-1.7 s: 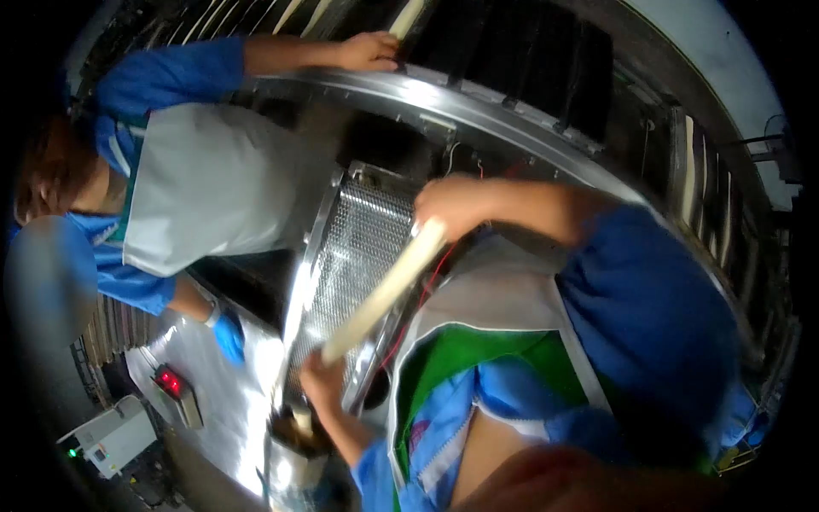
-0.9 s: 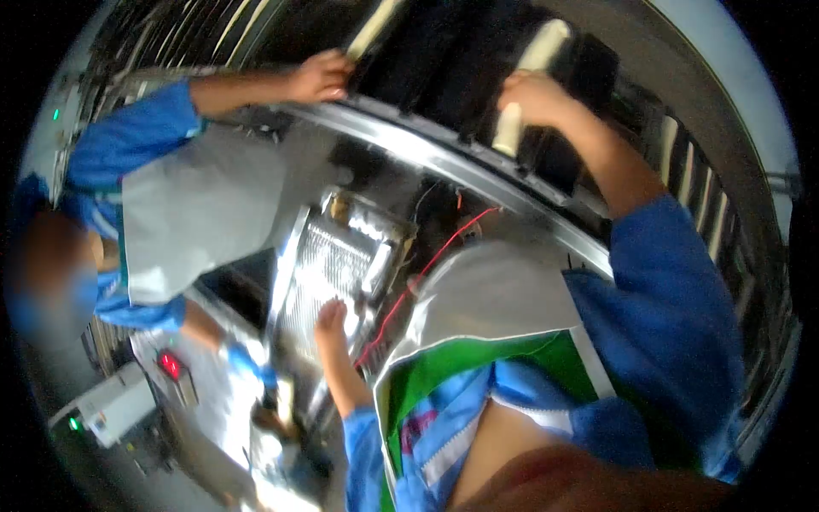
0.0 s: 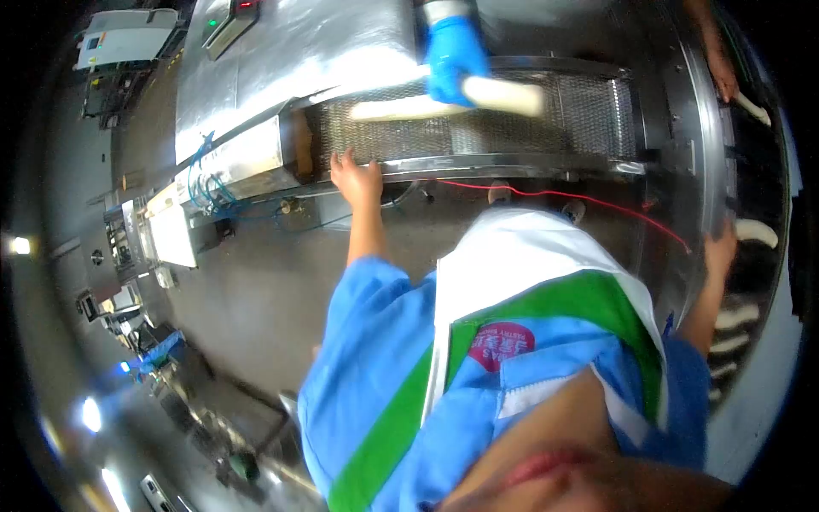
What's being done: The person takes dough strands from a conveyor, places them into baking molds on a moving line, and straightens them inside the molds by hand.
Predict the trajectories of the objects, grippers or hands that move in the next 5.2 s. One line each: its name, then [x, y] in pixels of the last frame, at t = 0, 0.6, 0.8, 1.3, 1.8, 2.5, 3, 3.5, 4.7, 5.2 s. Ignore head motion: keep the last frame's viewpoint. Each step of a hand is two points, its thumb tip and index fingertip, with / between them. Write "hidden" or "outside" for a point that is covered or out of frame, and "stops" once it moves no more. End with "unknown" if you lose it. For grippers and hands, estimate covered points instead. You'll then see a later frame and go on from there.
long pale dough strand: hidden [323, 132] [335, 131] [413, 89] [581, 40] [770, 232] [762, 208] hidden hidden hidden
long pale dough strand: hidden hidden hidden hidden hidden hidden hidden [295, 130] [580, 123] [712, 113]
left hand: [372, 163]/[351, 150] [353, 151]/[323, 137] [345, 143]/[323, 126] [360, 140]/[345, 122] unknown
right hand: [711, 233]/[727, 218] [707, 262]/[728, 257] [707, 270]/[727, 268] [710, 278]/[728, 276] [756, 235]/[757, 208] [766, 224]/[770, 218] [747, 209]/[745, 202] [729, 211]/[729, 204] [773, 174]/[743, 134] [755, 153]/[759, 139]

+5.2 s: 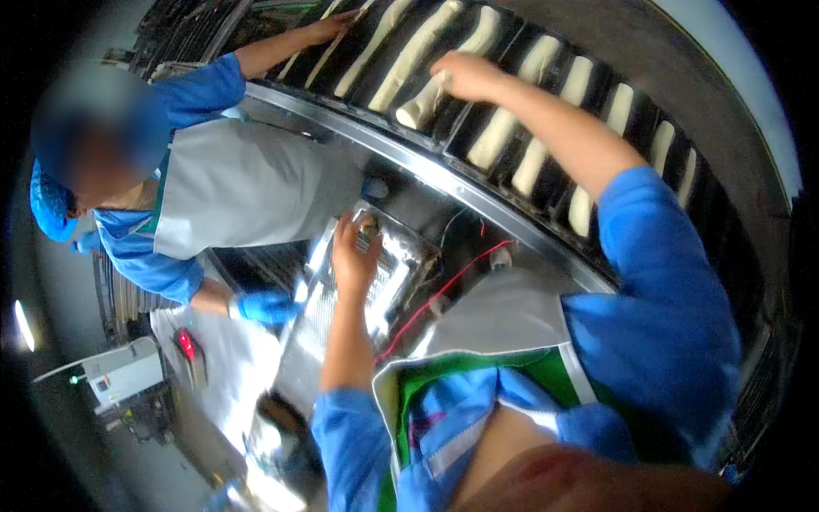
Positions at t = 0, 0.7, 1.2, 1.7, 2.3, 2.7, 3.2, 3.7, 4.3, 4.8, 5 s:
long pale dough strand: [448, 73] [328, 33] [328, 33] [328, 33] [328, 33] [328, 33] [328, 33] hidden hidden hidden hidden
long pale dough strand: hidden [266, 396] [277, 400] [279, 402] [231, 340] [645, 147] [623, 118] [574, 127] [547, 164] stops
left hand: [376, 238]/[361, 218] [326, 370]/[316, 371] [299, 392]/[281, 389] [298, 377]/[285, 369] [184, 401]/[170, 380] [525, 225]/[557, 199] [374, 268]/[370, 247] [318, 359]/[309, 350] [298, 396]/[283, 393] [287, 404]/[272, 406] [287, 404]/[271, 406]
right hand: [441, 85]/[434, 66] [459, 124]/[452, 98] [583, 172]/[591, 147] [633, 246]/[658, 236] [495, 224]/[488, 224] [623, 82]/[621, 72] [602, 105]/[606, 78] [587, 110]/[592, 95] [602, 141]/[623, 124] [572, 185]/[593, 165] [579, 192]/[597, 169]

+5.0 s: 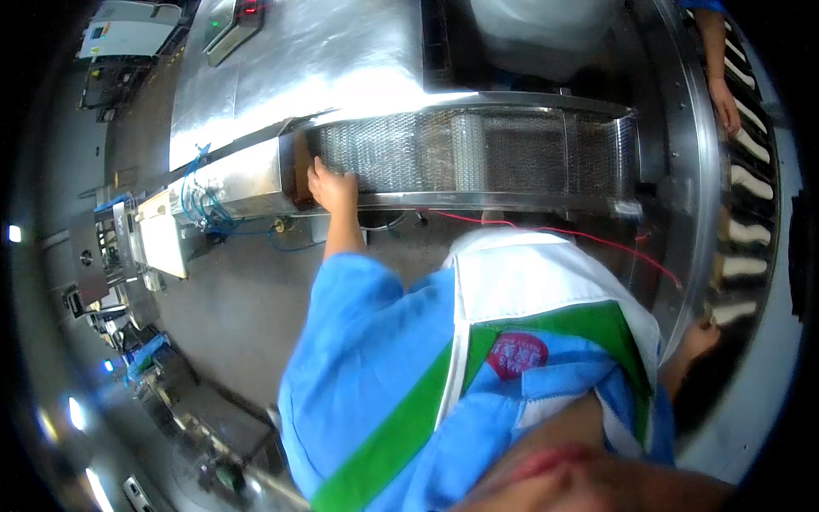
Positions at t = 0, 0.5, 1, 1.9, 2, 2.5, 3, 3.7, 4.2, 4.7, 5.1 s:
long pale dough strand: hidden [325, 165] [336, 167] [657, 199] [713, 269] [747, 344] [761, 319] [767, 298] stops
left hand: [342, 175]/[316, 160] [340, 181]/[315, 163] [363, 173]/[357, 151] [487, 195]/[494, 110] [629, 272]/[646, 204] [711, 324]/[735, 329] [521, 275]/[519, 254] [519, 284]/[518, 262] [386, 245]/[364, 229] [354, 205]/[335, 178] [328, 202]/[319, 180]
right hand: [703, 314]/[715, 319] [700, 301]/[720, 303] [703, 277]/[724, 270] [715, 202]/[695, 178] [740, 249]/[730, 225] [758, 331]/[762, 327] [720, 302]/[725, 283] [724, 298]/[726, 299] [707, 333]/[713, 339] [714, 318]/[721, 329] [710, 317]/[719, 329]

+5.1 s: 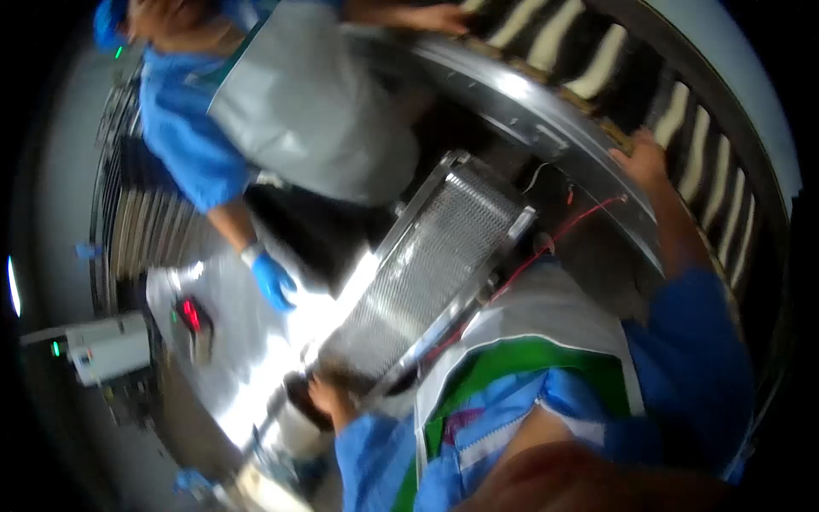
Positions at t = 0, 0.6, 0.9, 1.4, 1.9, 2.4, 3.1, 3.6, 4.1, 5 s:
long pale dough strand: hidden hidden [321, 396] [341, 412] [659, 72] [676, 99] [633, 67] [648, 56] [648, 56] hidden
left hand: [329, 381]/[314, 373] [334, 386]/[318, 375] [344, 381]/[333, 375] [313, 394]/[291, 393] [660, 112]/[617, 52] [664, 134]/[667, 129] [514, 293]/[502, 276] [495, 262]/[478, 246] [478, 280]/[459, 262] [505, 360]/[484, 349]
right hand: [615, 152]/[637, 141] [625, 168]/[645, 153] [633, 171]/[651, 156] [648, 176]/[661, 164] [655, 180]/[663, 164] [679, 120]/[672, 103] [620, 106]/[605, 99] [718, 160]/[724, 149] [746, 219]/[751, 206] [749, 220]/[752, 219]

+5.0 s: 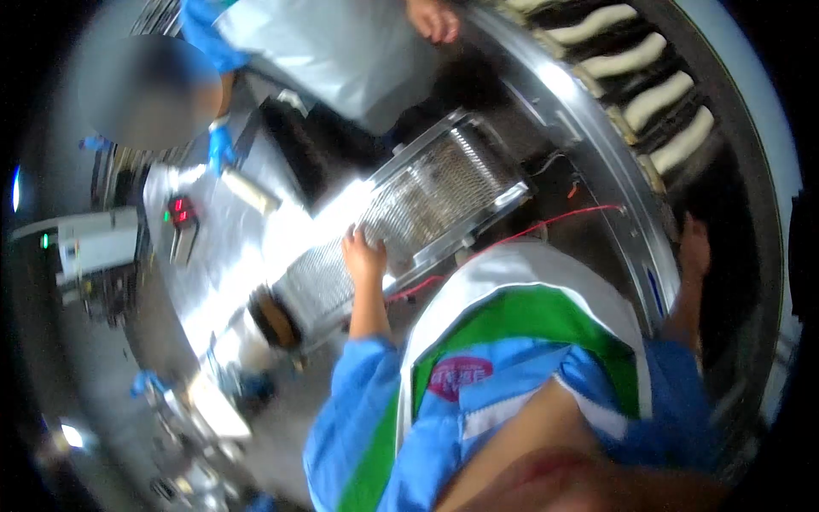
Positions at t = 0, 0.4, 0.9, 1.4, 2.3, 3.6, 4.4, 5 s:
long pale dough strand: hidden [276, 339] [282, 377] [310, 393] [710, 257] [673, 186] stops
long pale dough strand: hidden hidden hidden hidden hidden [400, 424] [356, 415] [478, 478]
left hand: [377, 244]/[362, 228] [349, 301]/[324, 293] [319, 366]/[296, 356] [333, 377]/[321, 367] [694, 365]/[702, 358] [511, 335]/[505, 320] [382, 373]/[375, 364] [393, 469]/[350, 453]
right hand: [683, 219]/[692, 225] [664, 212]/[680, 212] [682, 279]/[698, 271] [681, 341]/[695, 329] [661, 335]/[675, 314] [680, 267]/[692, 251] [653, 308]/[670, 297] [639, 303]/[656, 290]

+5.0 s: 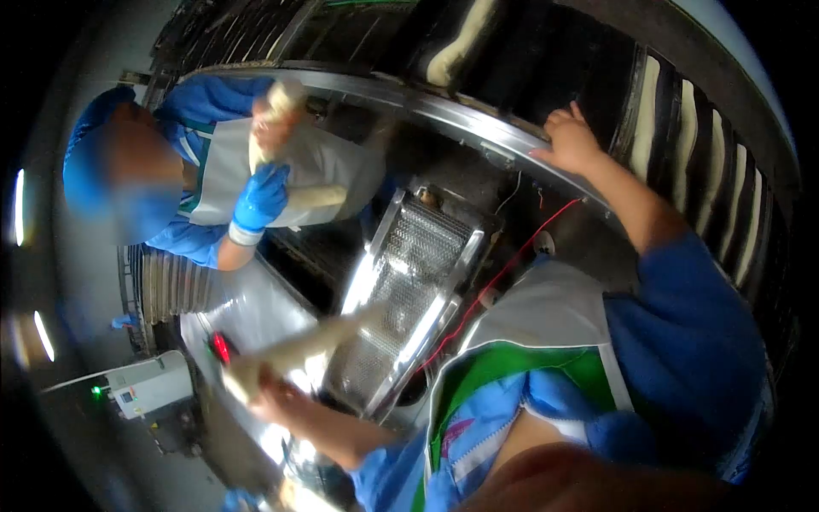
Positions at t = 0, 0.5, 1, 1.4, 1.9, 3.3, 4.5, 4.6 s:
long pale dough strand: [301, 346] [532, 32] [517, 32] [478, 32] [432, 22] [477, 19] stops
long pale dough strand: hidden hidden hidden hidden hidden hidden outside [516, 17]
left hand: [259, 363]/[237, 356] [483, 77]/[464, 51] [493, 86]/[488, 86] [454, 91]/[454, 93] [424, 84]/[419, 73] [332, 397]/[315, 386] [417, 33]/[375, 25] [478, 45]/[459, 26]
right hand: [536, 153]/[553, 132] [544, 166]/[558, 143] [549, 12]/[540, 0] [492, 1]/[481, 4] [445, 85]/[462, 82] [510, 107]/[529, 88] outside outside

